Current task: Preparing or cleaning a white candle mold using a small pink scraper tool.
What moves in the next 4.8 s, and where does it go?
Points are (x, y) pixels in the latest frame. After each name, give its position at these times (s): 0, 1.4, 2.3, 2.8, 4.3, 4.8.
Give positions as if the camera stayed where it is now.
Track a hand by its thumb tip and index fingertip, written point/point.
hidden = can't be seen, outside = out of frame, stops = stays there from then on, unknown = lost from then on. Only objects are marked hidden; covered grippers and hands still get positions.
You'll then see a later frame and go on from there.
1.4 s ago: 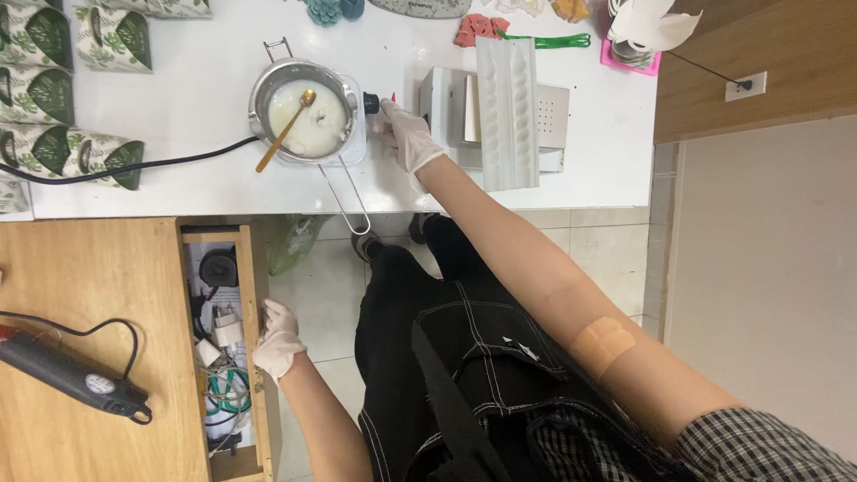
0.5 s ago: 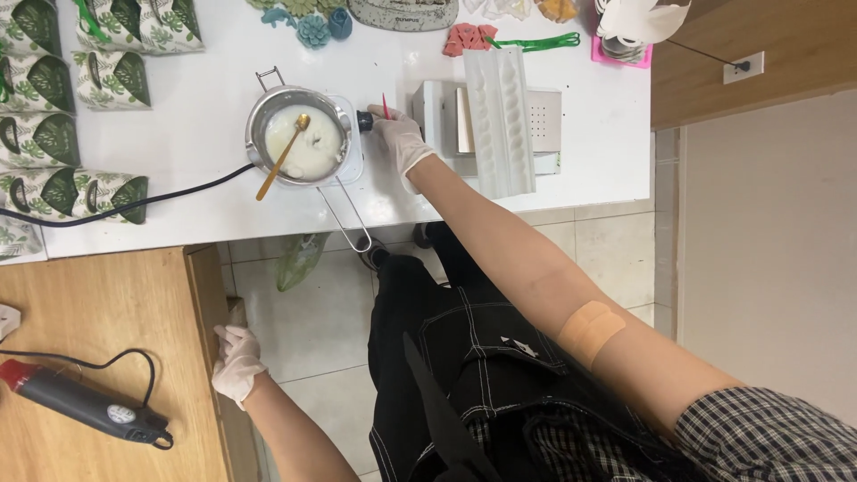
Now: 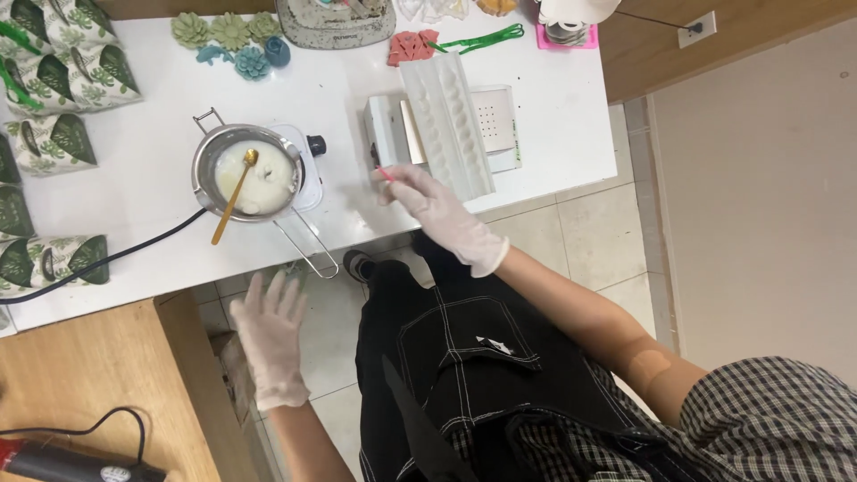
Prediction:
small pink scraper: (386, 175) (445, 110) (451, 155) (431, 128) (448, 160) (447, 137)
white translucent candle mold: (447, 129) (478, 168) (468, 171) (457, 172) (469, 171) (467, 163)
left hand: (235, 297)/(258, 272) (417, 143)/(413, 122) (406, 132)/(424, 108) (423, 170)/(410, 131) (446, 251)/(426, 236) (461, 228)/(429, 201)
right hand: (392, 186)/(374, 179) (458, 106)/(455, 98) (465, 150)/(447, 143) (437, 122)/(448, 108) (459, 159)/(456, 152) (462, 135)/(458, 134)

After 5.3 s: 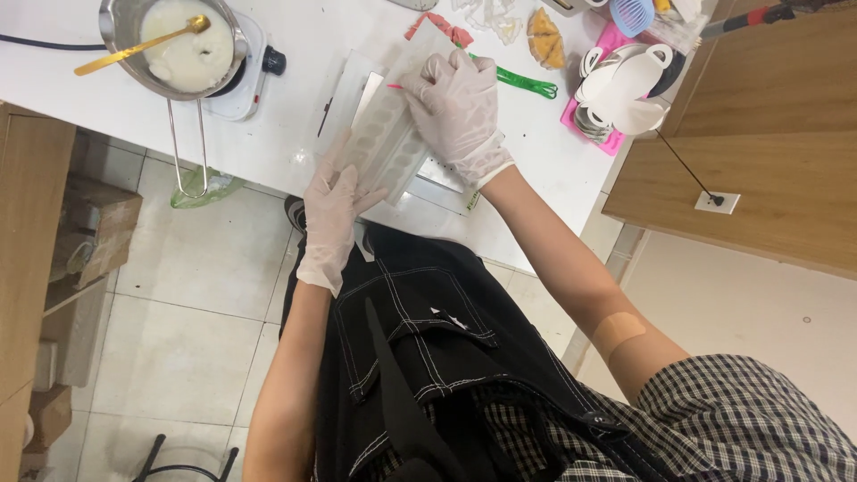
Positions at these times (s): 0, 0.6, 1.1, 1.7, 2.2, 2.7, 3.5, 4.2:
small pink scraper: (396, 87) (399, 80) (384, 95) (378, 105) (384, 97) (381, 108) (376, 118) (363, 126)
white translucent candle mold: (399, 112) (401, 109) (403, 106) (406, 105) (407, 106) (408, 106) (411, 108) (412, 99)
left hand: (353, 166)/(349, 132) (353, 162)/(351, 130) (350, 157)/(353, 126) (333, 143)/(357, 126) (335, 143)/(359, 125) (336, 142)/(359, 126) (335, 138)/(361, 127) (331, 135)/(356, 128)
right hand: (412, 93)/(406, 83) (411, 92)/(408, 80) (400, 104)/(395, 94) (395, 113)/(385, 99) (399, 111)/(397, 95) (397, 116)/(390, 100) (394, 128)/(384, 116) (382, 136)/(369, 120)

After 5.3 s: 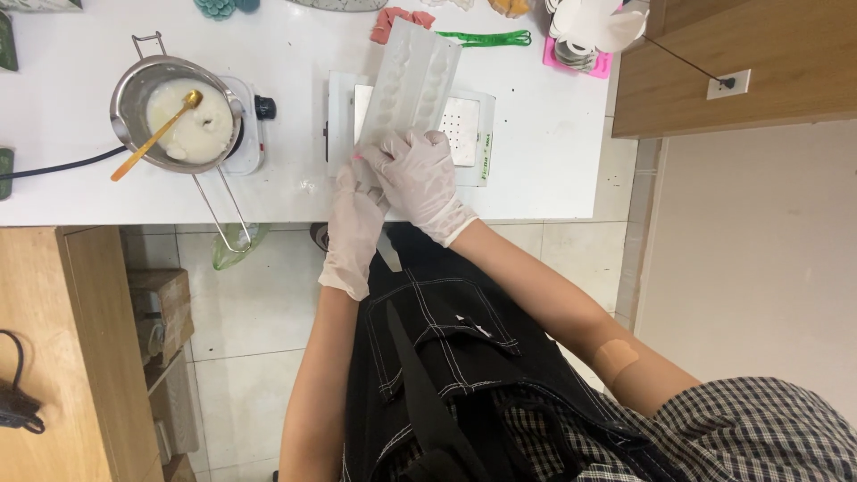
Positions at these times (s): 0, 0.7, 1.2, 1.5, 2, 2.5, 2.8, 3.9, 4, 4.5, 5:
small pink scraper: (360, 158) (370, 131) (370, 141) (364, 164) (375, 122) (379, 134) (368, 146) (363, 177) (362, 178) (368, 155) (345, 176)
white translucent candle mold: (406, 107) (410, 101) (410, 107) (408, 107) (406, 114) (408, 112) (407, 115) (411, 118) (411, 118) (407, 114) (384, 110)
left hand: (341, 167)/(369, 151) (345, 156)/(371, 141) (339, 163)/(373, 146) (338, 164)/(368, 142) (344, 163)/(362, 139) (345, 167)/(364, 141) (344, 169)/(363, 144) (345, 170)/(366, 149) (345, 172)/(366, 151) (339, 174)/(361, 142) (318, 177)/(338, 145)
right hand: (383, 167)/(367, 146) (386, 140)/(379, 128) (391, 150)/(383, 136) (381, 181)/(374, 159) (391, 119)/(392, 109) (379, 150)/(381, 139) (381, 143)/(380, 136) (384, 181)/(372, 169) (386, 181)/(374, 171) (383, 156)/(378, 148) (361, 172)/(353, 168)

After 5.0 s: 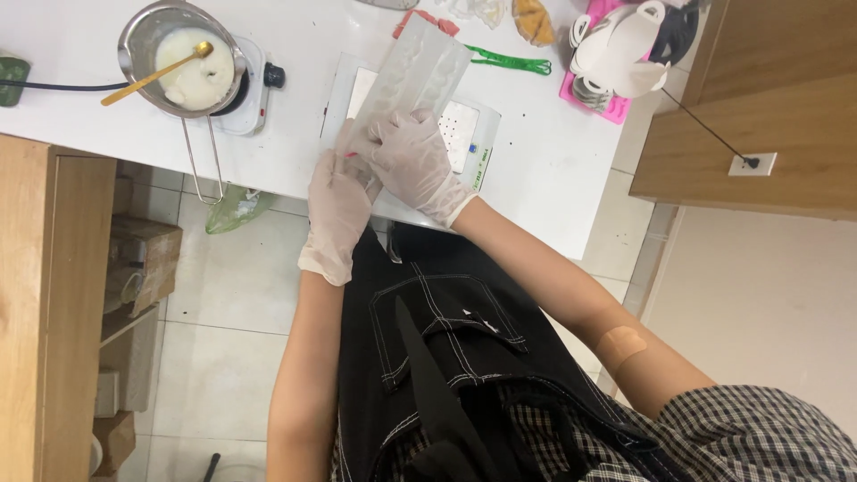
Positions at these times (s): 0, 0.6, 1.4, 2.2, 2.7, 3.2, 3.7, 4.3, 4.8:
small pink scraper: (352, 155) (317, 142) (254, 90) (393, 132) (451, 190) (502, 141) (484, 86) (473, 109) (482, 103)
white translucent candle mold: (406, 104) (381, 103) (420, 71) (420, 71) (447, 120) (421, 132) (387, 167) (404, 146) (404, 143)
left hand: (327, 151)/(355, 129) (300, 163)/(317, 151) (239, 146)/(283, 154) (217, 139)/(255, 154) (372, 80)/(364, 44) (378, 112)/(363, 73) (340, 201)/(341, 190) (362, 194)/(377, 192) (363, 190)/(378, 187)
right hand: (369, 156)/(362, 150) (333, 148)/(324, 141) (261, 133)/(252, 83) (380, 147)/(383, 121) (432, 191)/(436, 196) (503, 151)/(507, 138) (490, 98)/(489, 79) (481, 121)/(479, 110) (490, 114)/(489, 101)

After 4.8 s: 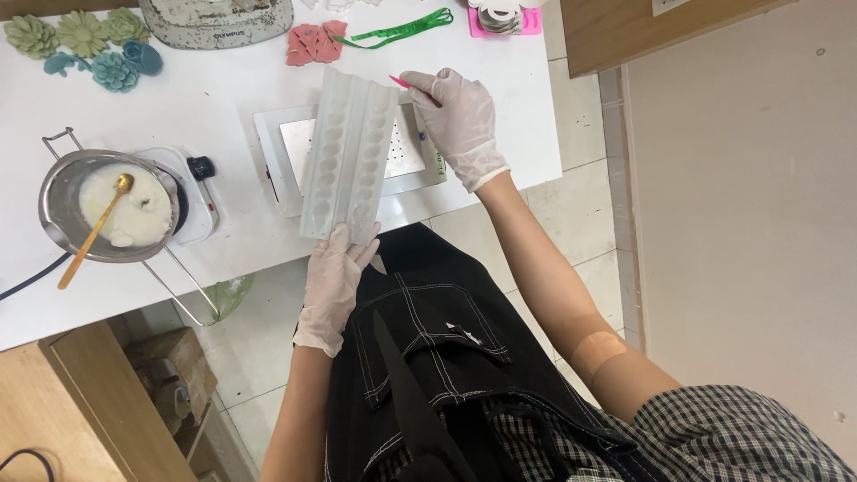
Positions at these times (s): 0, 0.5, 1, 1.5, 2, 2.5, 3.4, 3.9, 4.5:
small pink scraper: (400, 82) (382, 87) (381, 88) (377, 85) (371, 91) (372, 105) (374, 119) (377, 90) (363, 118)
white translucent candle mold: (349, 157) (347, 156) (347, 156) (347, 154) (344, 153) (341, 149) (341, 141) stops
left hand: (340, 225)/(351, 211) (339, 224)/(352, 211) (339, 223)/(351, 211) (338, 224)/(350, 212) (335, 224)/(347, 209) (331, 219)/(336, 197) (328, 213)/(335, 195) (325, 213)/(332, 195) (322, 212)/(325, 193)
right hand: (414, 88)/(406, 76) (396, 96)/(387, 82) (400, 98)/(387, 82) (399, 82)/(389, 72) (392, 83)/(385, 74) (391, 92)/(397, 88) (397, 121)/(386, 112) (394, 92)/(388, 84) (388, 124)/(373, 111)

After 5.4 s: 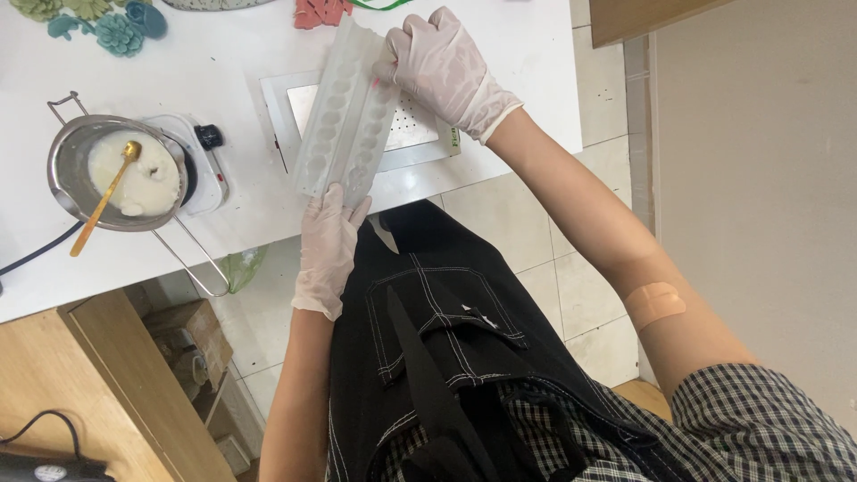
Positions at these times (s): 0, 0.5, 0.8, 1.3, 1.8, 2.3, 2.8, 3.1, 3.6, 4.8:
small pink scraper: (376, 83) (368, 100) (379, 81) (370, 96) (377, 91) (385, 85) (383, 91) (358, 116) (362, 112) (342, 131)
left hand: (334, 186)/(337, 167) (316, 170)/(325, 159) (303, 161)/(317, 150) (296, 155)/(317, 148) (300, 159)/(319, 150) (302, 158)/(319, 149) (301, 157)/(320, 150) (301, 156)/(320, 148) stops
right hand: (391, 75)/(393, 65) (401, 105)/(374, 90) (407, 80)/(396, 73) (392, 104)/(372, 87) (402, 99)/(387, 85) (403, 98)/(388, 77) (400, 98)/(393, 82) (375, 113)/(373, 97) (385, 122)/(367, 99) (368, 128)/(354, 112)

